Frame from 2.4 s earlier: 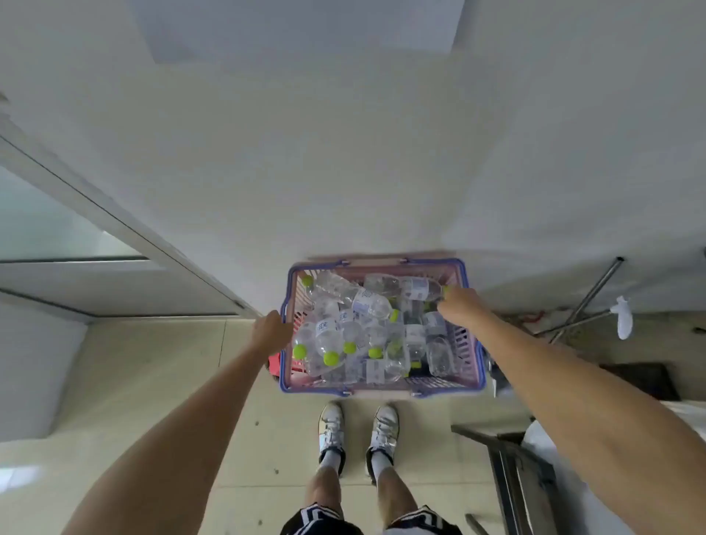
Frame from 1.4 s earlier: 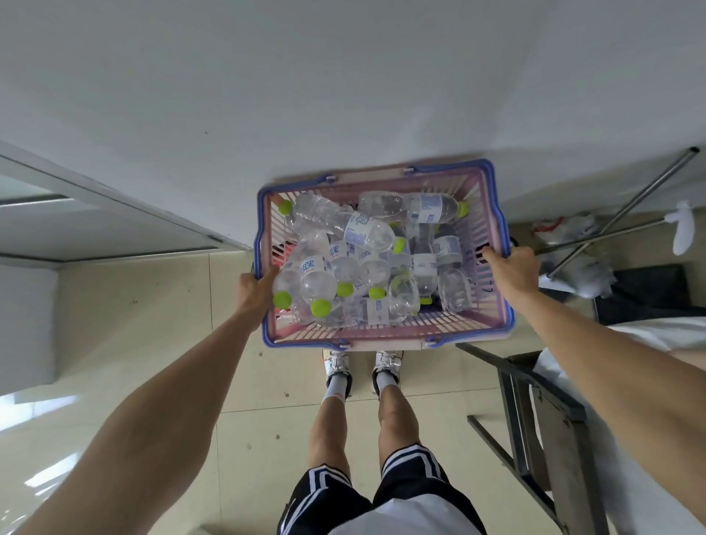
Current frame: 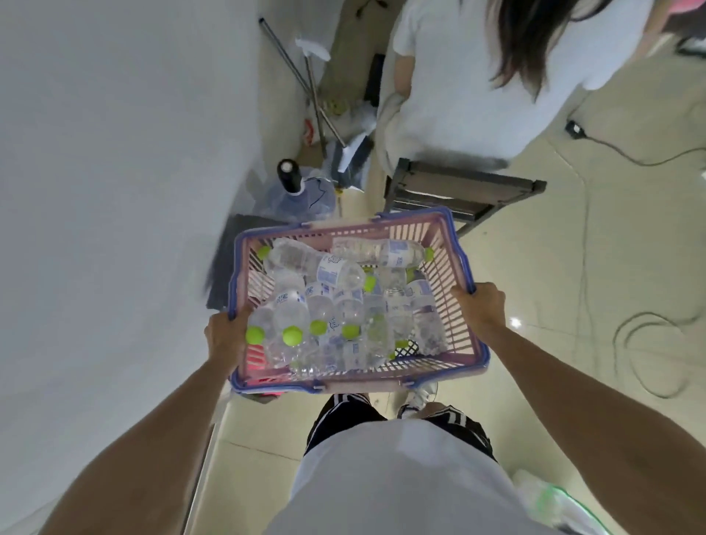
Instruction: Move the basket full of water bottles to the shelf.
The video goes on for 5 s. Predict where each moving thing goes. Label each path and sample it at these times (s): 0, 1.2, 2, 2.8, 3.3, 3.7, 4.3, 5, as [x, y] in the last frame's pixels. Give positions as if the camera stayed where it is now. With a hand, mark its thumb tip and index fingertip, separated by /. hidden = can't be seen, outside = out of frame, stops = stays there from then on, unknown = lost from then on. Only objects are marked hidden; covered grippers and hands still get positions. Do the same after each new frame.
pink basket with blue rim: [353, 303] outside outside outside outside outside outside outside
clear water bottle with green cap: [290, 309] [656, 310] outside outside outside outside outside outside
clear water bottle with green cap: [325, 267] outside outside outside outside outside outside outside
clear water bottle with green cap: [263, 321] [627, 287] outside outside outside outside outside outside
clear water bottle with green cap: [319, 307] [669, 339] outside outside outside outside outside outside
clear water bottle with green cap: [349, 312] [699, 373] outside outside outside outside outside outside
clear water bottle with green cap: [344, 355] [656, 380] outside outside outside outside outside outside
left hand: [251, 306]/[246, 330] [641, 271]/[616, 277] outside outside outside outside outside outside
right hand: [457, 289]/[460, 305] outside outside outside outside outside outside outside

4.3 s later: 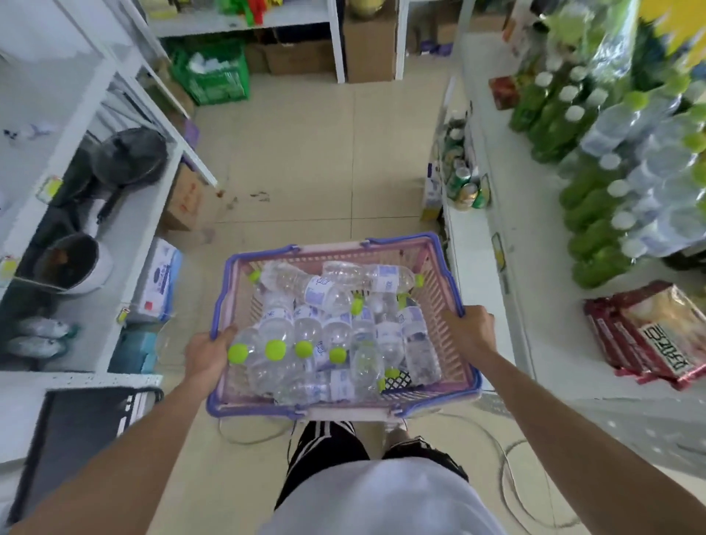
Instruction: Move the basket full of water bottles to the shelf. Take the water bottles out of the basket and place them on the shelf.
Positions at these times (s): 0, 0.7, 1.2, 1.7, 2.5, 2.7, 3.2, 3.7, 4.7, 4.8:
pink basket with blue rim: [343, 329] [363, 233] [372, 254] [363, 303] [416, 322] [423, 326] [422, 329] [442, 320] stops
clear water bottle with green cap: [277, 324] [341, 186] [370, 206] [372, 266] [418, 288] [421, 292] [424, 293] [419, 295] [503, 231] [510, 230]
clear water bottle with green cap: [311, 288] [377, 186] [401, 217] [394, 281] [438, 302] [444, 307] [445, 308] [445, 307] [483, 275] [497, 272]
clear water bottle with green cap: [247, 342] [321, 167] [363, 183] [372, 249] [415, 274] [418, 278] stops
clear water bottle with green cap: [307, 329] [351, 213] [371, 230] [371, 282] [419, 302] [425, 306] [436, 307] stops
clear water bottle with green cap: [336, 334] [355, 222] [371, 239] [367, 292] [415, 311] [424, 316] stops
clear water bottle with green cap: [328, 386] [322, 252] [339, 257] [338, 296] [395, 312] [402, 318] stops
left hand: [235, 327]/[231, 351] [326, 163]/[310, 172] [368, 185]/[354, 188] [378, 248]/[365, 247] [422, 267]/[410, 267] [425, 271]/[414, 272] [428, 273]/[418, 268] [416, 285]/[429, 305] [504, 240]/[518, 225] [513, 236]/[526, 222]
right hand: [447, 316]/[457, 332] [416, 282]/[404, 295] [397, 312]/[381, 312] [372, 353]/[359, 353] [420, 365]/[407, 367] [437, 370]/[424, 371] [438, 373]/[426, 378] [431, 306]/[455, 320] [486, 267]/[507, 279] [501, 263]/[519, 275]

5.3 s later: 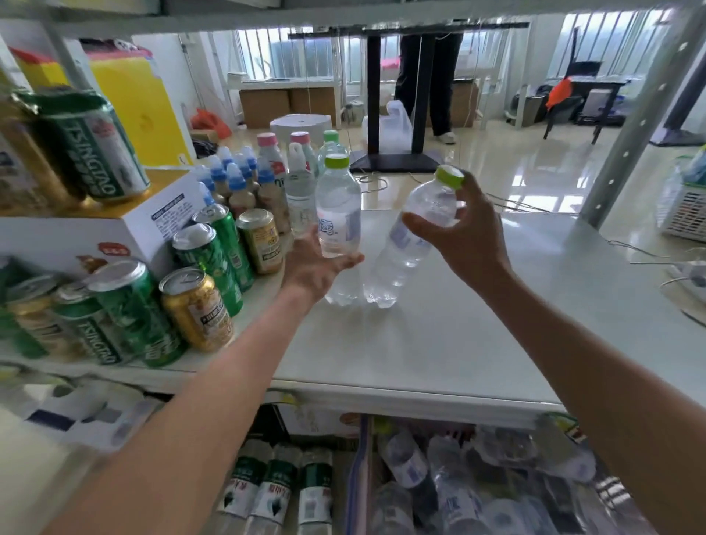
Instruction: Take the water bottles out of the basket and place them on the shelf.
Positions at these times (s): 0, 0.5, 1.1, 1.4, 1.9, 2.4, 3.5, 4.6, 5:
clear water bottle with green cap: [413, 236] [379, 233] [371, 219] [371, 225] stops
clear water bottle with green cap: outside outside outside outside outside [425, 505] [444, 354] [458, 250] [437, 235]
clear water bottle with green cap: [455, 491] [455, 491] [455, 491] [455, 491] [455, 491] [456, 514] [530, 520] [516, 265] [489, 240]
left hand: [366, 261]/[338, 233] [354, 303]/[332, 271] [358, 296]/[317, 276] [413, 519]/[427, 519] outside [428, 511]/[412, 452] [458, 321]/[441, 281] [461, 312]/[429, 310] [445, 292]/[406, 288]
right hand: [403, 216]/[436, 176] [359, 277]/[374, 250] [352, 289]/[400, 249] [515, 430]/[531, 446] outside/[476, 485] [485, 527]/[428, 498] outside/[538, 501] [482, 331]/[505, 296] [464, 294]/[476, 275]

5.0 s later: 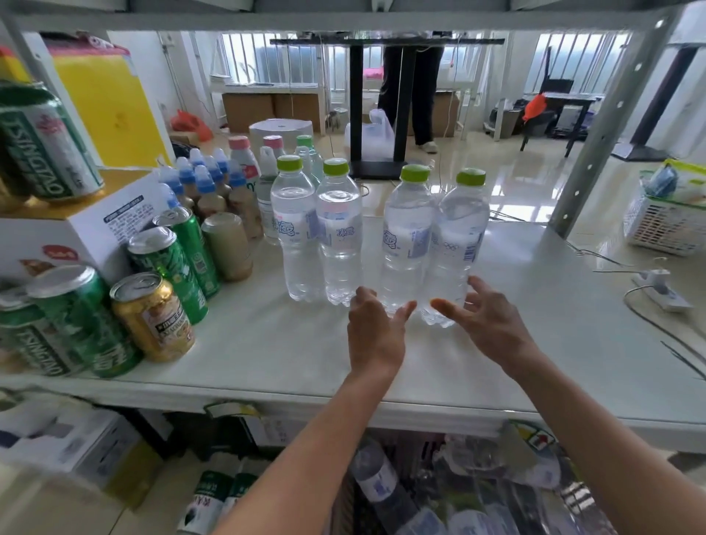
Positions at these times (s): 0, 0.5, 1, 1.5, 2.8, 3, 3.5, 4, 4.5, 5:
clear water bottle with green cap: [405, 243] [389, 232] stops
clear water bottle with green cap: [455, 248] [436, 239] [434, 234] stops
clear water bottle with green cap: outside outside outside outside outside [537, 454] [522, 298] [517, 268] [504, 260] [495, 246]
clear water bottle with green cap: outside outside outside outside [518, 514] [633, 426] [611, 301] [593, 286] [572, 277] [555, 258]
left hand: [412, 299]/[376, 295] [379, 298]/[361, 308] [360, 297]/[353, 309] [410, 412]/[400, 422] outside [456, 533]/[501, 443] [529, 346]/[500, 298] [527, 308]/[491, 268] [502, 331]/[464, 313] [478, 321]/[467, 315]
right hand: [431, 301]/[443, 282] [416, 297]/[428, 276] [411, 296]/[427, 268] [446, 320]/[470, 294] outside/[491, 503] [607, 491]/[616, 444] [566, 319]/[580, 297] [552, 327]/[564, 293] [518, 354]/[543, 339] [513, 327]/[545, 317]

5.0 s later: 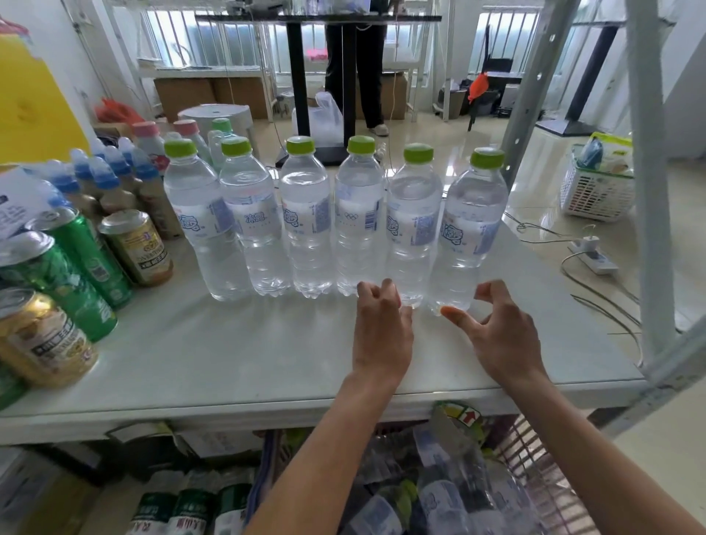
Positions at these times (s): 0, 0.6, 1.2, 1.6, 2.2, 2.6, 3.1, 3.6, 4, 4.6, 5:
clear water bottle with green cap: [467, 234] [453, 225] [453, 222] stops
clear water bottle with green cap: [375, 515] [375, 515] [375, 515] [375, 515] outside outside outside [487, 309] [545, 271] [533, 229] [531, 233]
clear water bottle with green cap: [443, 505] [443, 505] [443, 505] [443, 505] outside outside outside [655, 489] [663, 283] [597, 248] [584, 238]
left hand: [409, 304]/[398, 298] [397, 311]/[398, 290] [397, 316]/[398, 289] [399, 335]/[413, 334] outside outside/[368, 523] outside [497, 381]/[467, 310] [557, 319]/[511, 270] [546, 266]/[501, 232] [556, 281]/[489, 250]
right hand: [441, 307]/[473, 293] [439, 295]/[466, 273] [440, 290]/[461, 277] [461, 310]/[472, 301] outside outside/[465, 508] outside outside/[625, 458] [612, 332]/[618, 289] [570, 283]/[582, 262] [562, 269]/[572, 248]

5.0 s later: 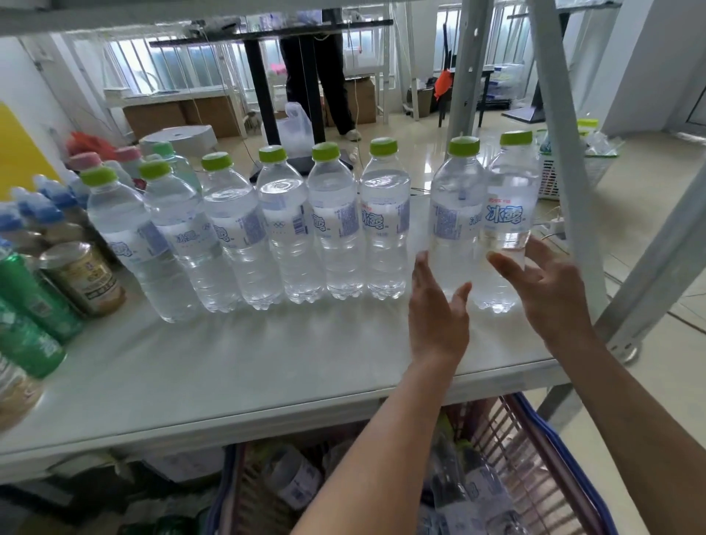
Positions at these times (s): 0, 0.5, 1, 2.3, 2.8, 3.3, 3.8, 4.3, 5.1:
clear water bottle with green cap: [456, 223] [444, 218] [436, 212] [437, 220] stops
clear water bottle with green cap: [506, 223] [494, 216] [485, 207] [486, 219] stops
clear water bottle with green cap: outside outside outside outside [255, 429] [95, 313] [112, 295] [114, 281] [105, 318]
clear water bottle with green cap: hidden hidden hidden hidden hidden [21, 526] [131, 297] [145, 274] [165, 301]
left hand: [479, 267]/[426, 244] [479, 303]/[465, 295] [463, 312]/[452, 296] outside [249, 507]/[271, 407] [144, 346]/[123, 306] [151, 333]/[131, 291] [147, 322]/[143, 296] [299, 503]/[272, 521]
right hand: [489, 255]/[503, 233] [471, 300]/[491, 253] [463, 285]/[483, 265] [464, 512]/[431, 483] unknown

